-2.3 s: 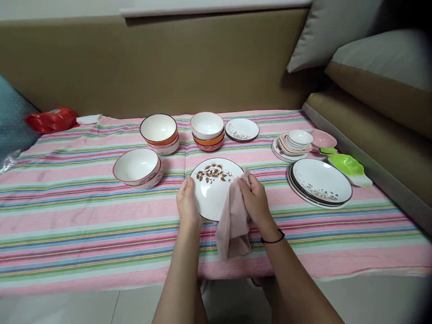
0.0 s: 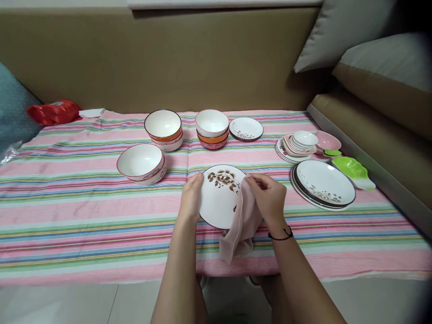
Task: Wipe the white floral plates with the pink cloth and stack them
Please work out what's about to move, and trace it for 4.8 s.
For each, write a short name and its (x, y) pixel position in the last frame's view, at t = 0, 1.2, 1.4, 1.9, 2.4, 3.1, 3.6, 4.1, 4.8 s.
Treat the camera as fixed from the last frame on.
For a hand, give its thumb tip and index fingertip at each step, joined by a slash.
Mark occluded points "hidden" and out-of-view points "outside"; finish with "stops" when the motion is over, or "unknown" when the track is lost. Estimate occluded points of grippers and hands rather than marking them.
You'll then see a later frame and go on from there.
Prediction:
white plate with brown flowers: (225, 197) (225, 194) (226, 193) (227, 190) (229, 192) (225, 189) (232, 192) (230, 191) (228, 190)
pink cloth: (242, 221) (224, 184) (225, 185) (225, 190) (236, 194) (237, 194) (236, 189) (241, 186) (231, 192)
left hand: (206, 172)/(209, 175) (211, 173)/(209, 179) (208, 171)/(207, 176) (210, 169)/(208, 175) (201, 171)/(214, 176) (194, 172)/(207, 176) (209, 178)/(218, 174) unknown
right hand: (248, 178)/(247, 176) (230, 190)/(219, 181) (219, 202)/(216, 196) (231, 193)/(219, 186) (226, 190)/(226, 170) (223, 194)/(222, 174) (213, 197)/(208, 177) (219, 195)/(213, 174) (210, 202)/(204, 180)

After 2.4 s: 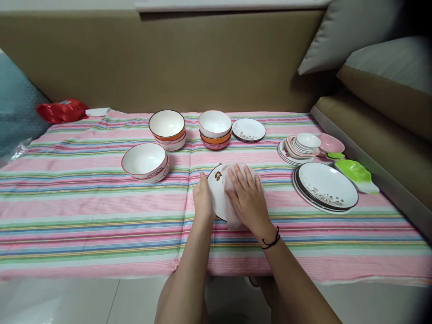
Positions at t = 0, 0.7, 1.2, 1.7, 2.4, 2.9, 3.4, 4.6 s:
white plate with brown flowers: (231, 192) (227, 189) (234, 192) (232, 191) (230, 190) (216, 181) (213, 182) (195, 179)
pink cloth: (238, 194) (238, 194) (238, 189) (243, 186) (232, 191) (219, 186) (216, 186) (221, 186)
left hand: (203, 171)/(216, 176) (196, 171)/(209, 175) (212, 177)/(220, 174) unknown
right hand: (228, 190)/(228, 170) (224, 194)/(224, 174) (215, 197)/(211, 177) (221, 194)/(216, 174) (212, 201)/(207, 180) (201, 213)/(194, 188) (204, 208)/(192, 191) (211, 204)/(200, 194)

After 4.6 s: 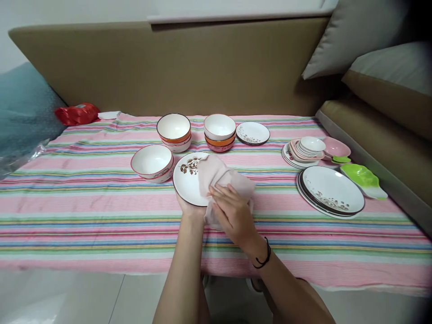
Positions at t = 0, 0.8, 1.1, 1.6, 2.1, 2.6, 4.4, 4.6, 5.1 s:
white plate with brown flowers: (200, 179) (204, 181) (209, 180) (211, 182) (218, 185) (222, 186) hidden hidden (239, 191)
pink cloth: (225, 186) (227, 196) (226, 191) (229, 194) (228, 194) (226, 206) (237, 218) (227, 211) (236, 209)
left hand: (180, 179)/(194, 167) (183, 178)/(198, 167) (187, 178)/(200, 168) (188, 176)/(203, 165) (197, 177)/(209, 167) (200, 178)/(214, 169) unknown
right hand: (215, 204)/(204, 193) (225, 197)/(217, 185) (211, 209)/(202, 193) (228, 193)/(219, 187) (227, 192)/(220, 182) (227, 193)/(217, 185) (243, 190)/(238, 189) (220, 204)/(210, 199) (246, 180)/(241, 172)

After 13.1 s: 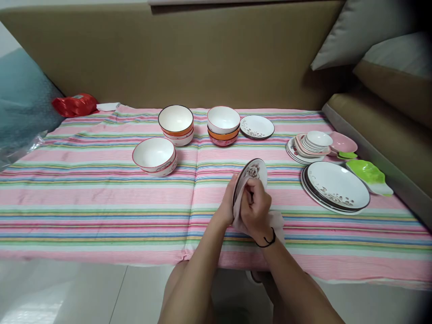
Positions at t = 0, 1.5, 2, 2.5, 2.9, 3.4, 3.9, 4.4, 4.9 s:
white plate with brown flowers: (250, 189) hidden (237, 186) (237, 191) (238, 196) (223, 183) (236, 191) (245, 223) hidden
pink cloth: (247, 214) (228, 192) (232, 184) (233, 187) (244, 195) (248, 197) (254, 203) (268, 246) hidden
right hand: (245, 189)/(242, 188) (230, 189)/(216, 187) (230, 187)/(221, 173) (236, 183)/(226, 171) (242, 175)/(244, 161) (251, 174)/(250, 174) (262, 181)/(263, 191) (287, 221)/(277, 210) unknown

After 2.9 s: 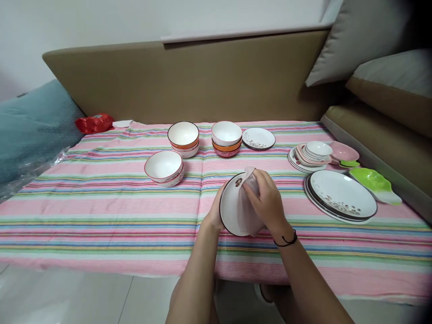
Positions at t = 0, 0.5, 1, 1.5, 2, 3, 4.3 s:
white plate with brown flowers: (243, 204) (229, 192) (241, 199) (250, 230) hidden hidden outside
pink cloth: (249, 203) (253, 206) (259, 212) (275, 254) hidden hidden outside
left hand: (228, 180)/(239, 178) (208, 180)/(225, 174) (206, 182)/(225, 183) (241, 241)/(217, 201) unknown
right hand: (246, 184)/(247, 171) (255, 184)/(254, 183) (266, 189)/(268, 199) (291, 228)/(282, 218) unknown

